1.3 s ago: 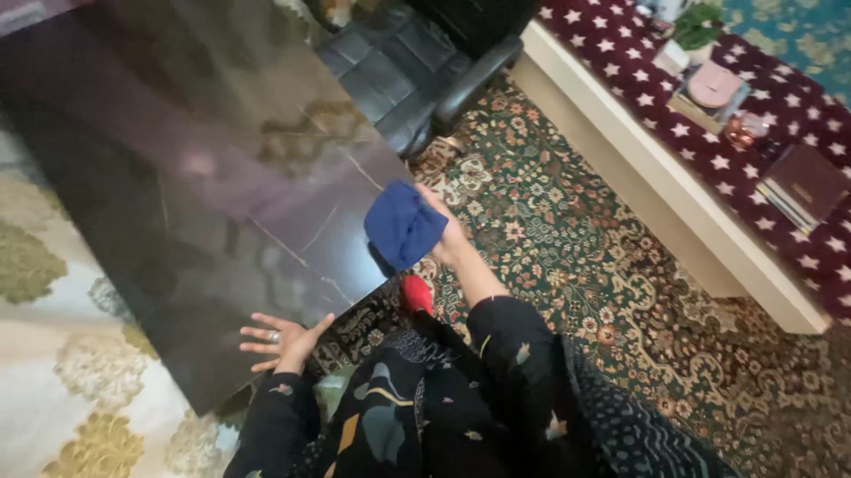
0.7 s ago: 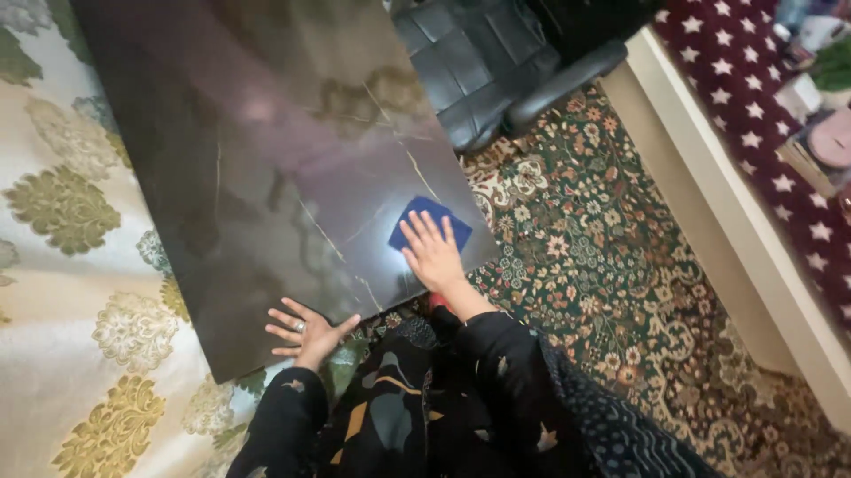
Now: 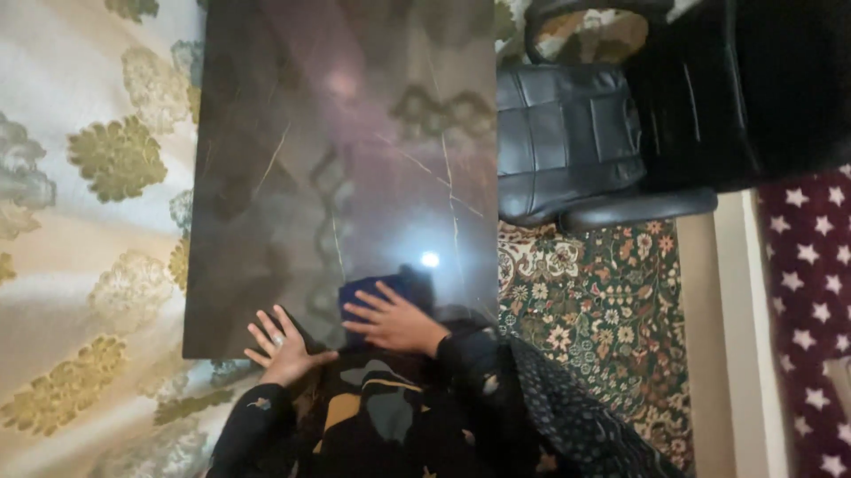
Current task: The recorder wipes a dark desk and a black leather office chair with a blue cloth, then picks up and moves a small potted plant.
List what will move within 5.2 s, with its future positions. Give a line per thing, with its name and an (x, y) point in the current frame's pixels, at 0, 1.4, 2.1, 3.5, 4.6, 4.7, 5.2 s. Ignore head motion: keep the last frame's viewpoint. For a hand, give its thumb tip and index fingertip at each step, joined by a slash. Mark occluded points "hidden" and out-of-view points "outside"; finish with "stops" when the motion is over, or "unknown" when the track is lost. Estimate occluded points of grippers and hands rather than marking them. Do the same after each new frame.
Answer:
blue cloth: (372, 303) (487, 12) (490, 233) (455, 238) (427, 138) (400, 187) (428, 172)
left hand: (337, 356)/(275, 309) (375, 210)/(352, 182) (370, 229)/(348, 202) (360, 322)/(300, 275) (413, 306)/(336, 293) stops
right hand: (366, 338)/(343, 324) (481, 28)/(487, 1) (481, 251)/(487, 226) (448, 264)/(437, 236) (412, 154)/(406, 129) (395, 215)/(377, 190) (418, 194)/(405, 168)

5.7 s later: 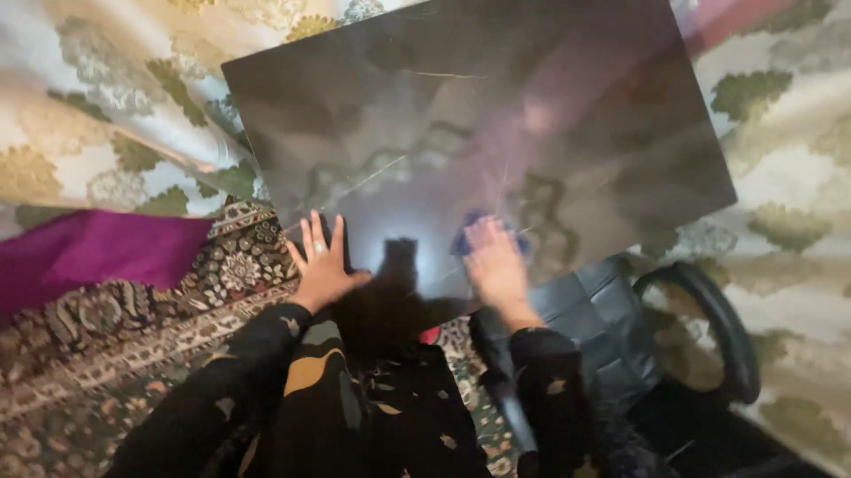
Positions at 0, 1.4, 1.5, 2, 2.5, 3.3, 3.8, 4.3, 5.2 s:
blue cloth: (488, 238) (414, 283) (425, 270) (490, 245) (524, 253) (420, 103) (512, 156) (439, 273) (644, 234)
left hand: (369, 279)/(339, 217) (401, 313)/(355, 256) stops
right hand: (468, 259)/(469, 227) (392, 302)/(383, 276) (406, 292)/(392, 267) (467, 248)/(473, 223) (500, 253)/(512, 231) (403, 131)/(399, 96) (487, 168)/(489, 143) (425, 290)/(427, 262) (629, 233)/(656, 230)

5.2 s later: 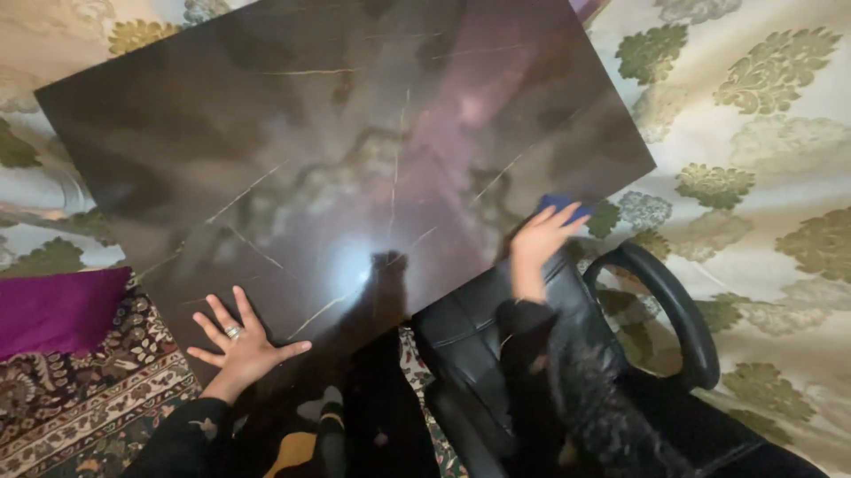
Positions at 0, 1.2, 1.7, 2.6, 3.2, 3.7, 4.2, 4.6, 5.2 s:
blue cloth: (562, 211) (244, 138) (527, 24) (420, 422) outside outside outside outside outside
black leather office chair: (585, 385) (585, 385) (585, 385) (585, 385) (585, 385) outside outside outside outside
left hand: (305, 349)/(235, 292) (315, 361)/(240, 306) (317, 356)/(242, 302) (292, 340)/(239, 301) outside outside outside outside outside
right hand: (548, 212)/(574, 205) (221, 163)/(201, 128) (499, 13)/outside (449, 407)/(439, 388) outside outside outside (744, 447)/(727, 436) (668, 474)/(653, 462)

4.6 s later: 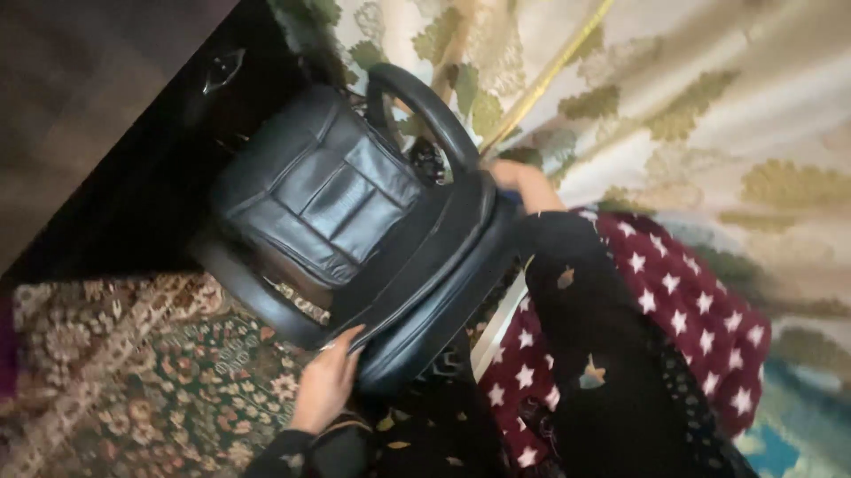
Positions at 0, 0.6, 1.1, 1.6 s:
blue cloth: (509, 199) (459, 233) (390, 280) (307, 321)
black leather office chair: (379, 239) (364, 253) (342, 272) (313, 247)
left hand: (358, 354)/(356, 326) (274, 343)/(278, 342) (285, 351)/(238, 381) (274, 347)/(239, 374)
right hand: (482, 168)/(484, 173) (429, 225)/(425, 226) (364, 282)/(351, 280) (292, 316)/(272, 320)

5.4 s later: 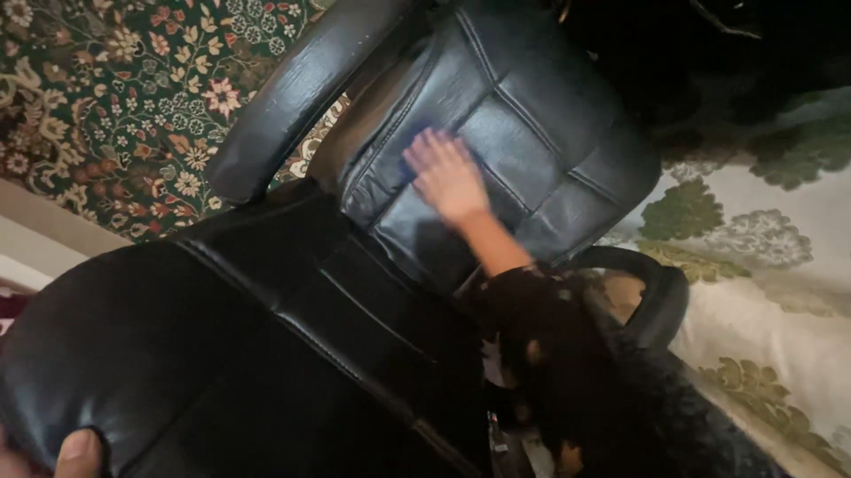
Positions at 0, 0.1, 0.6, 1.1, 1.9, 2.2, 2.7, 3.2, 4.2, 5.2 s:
blue cloth: (436, 159) (390, 212) (468, 286) (520, 199) (520, 199) (520, 199) (520, 199) (520, 199) (520, 199) (477, 281)
black leather office chair: (392, 266) (391, 260) (390, 289) (371, 288) (374, 288) (369, 287) (371, 285) (387, 275) (406, 258) (407, 265)
left hand: (54, 428)/outside (79, 441)/outside (99, 465)/outside (87, 469)/outside (84, 471)/outside (88, 465)/outside (82, 460)/outside (84, 453)/outside (99, 447)/(9, 385) (98, 455)/(3, 402)
right hand: (424, 180)/(414, 151) (390, 228)/(373, 204) (470, 316)/(446, 294) (482, 260)/(462, 230) (395, 273)/(391, 259) (413, 273)/(408, 270) (433, 291)/(429, 291) (433, 277)/(424, 281) (495, 247)/(497, 230) (469, 306)/(446, 290)

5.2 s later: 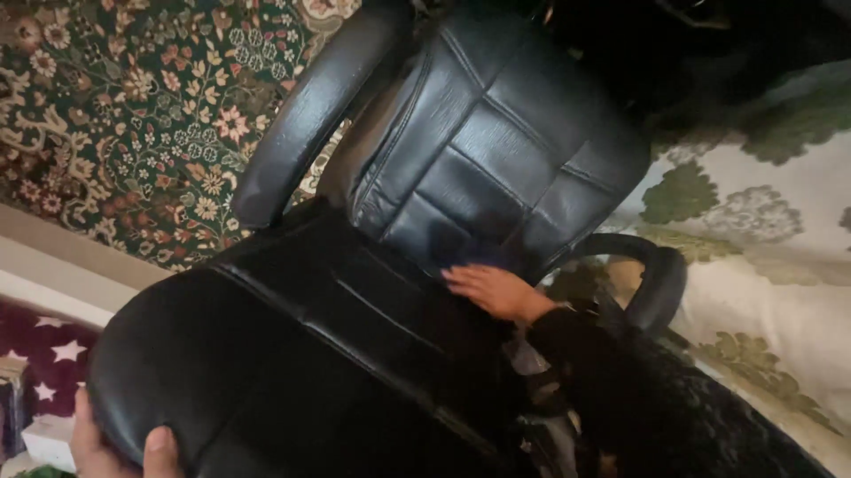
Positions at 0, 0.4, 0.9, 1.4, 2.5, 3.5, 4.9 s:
blue cloth: (479, 270) (440, 234) (300, 67) (289, 120) (664, 252) (611, 289) (554, 201)
black leather office chair: (406, 259) (372, 271) (345, 265) (342, 289) (407, 311) (386, 309) (316, 223)
left hand: (160, 433)/(84, 392) (159, 431)/(82, 394) (159, 433)/(81, 396) (155, 428)/(74, 392) (150, 441)/(72, 400) (97, 398)/(69, 346) outside
right hand: (471, 293)/(448, 280) (446, 257)/(422, 241) (264, 74)/(273, 62) (246, 159)/(229, 124) (637, 270)/(652, 256) (581, 320)/(648, 308) (524, 221)/(587, 205)

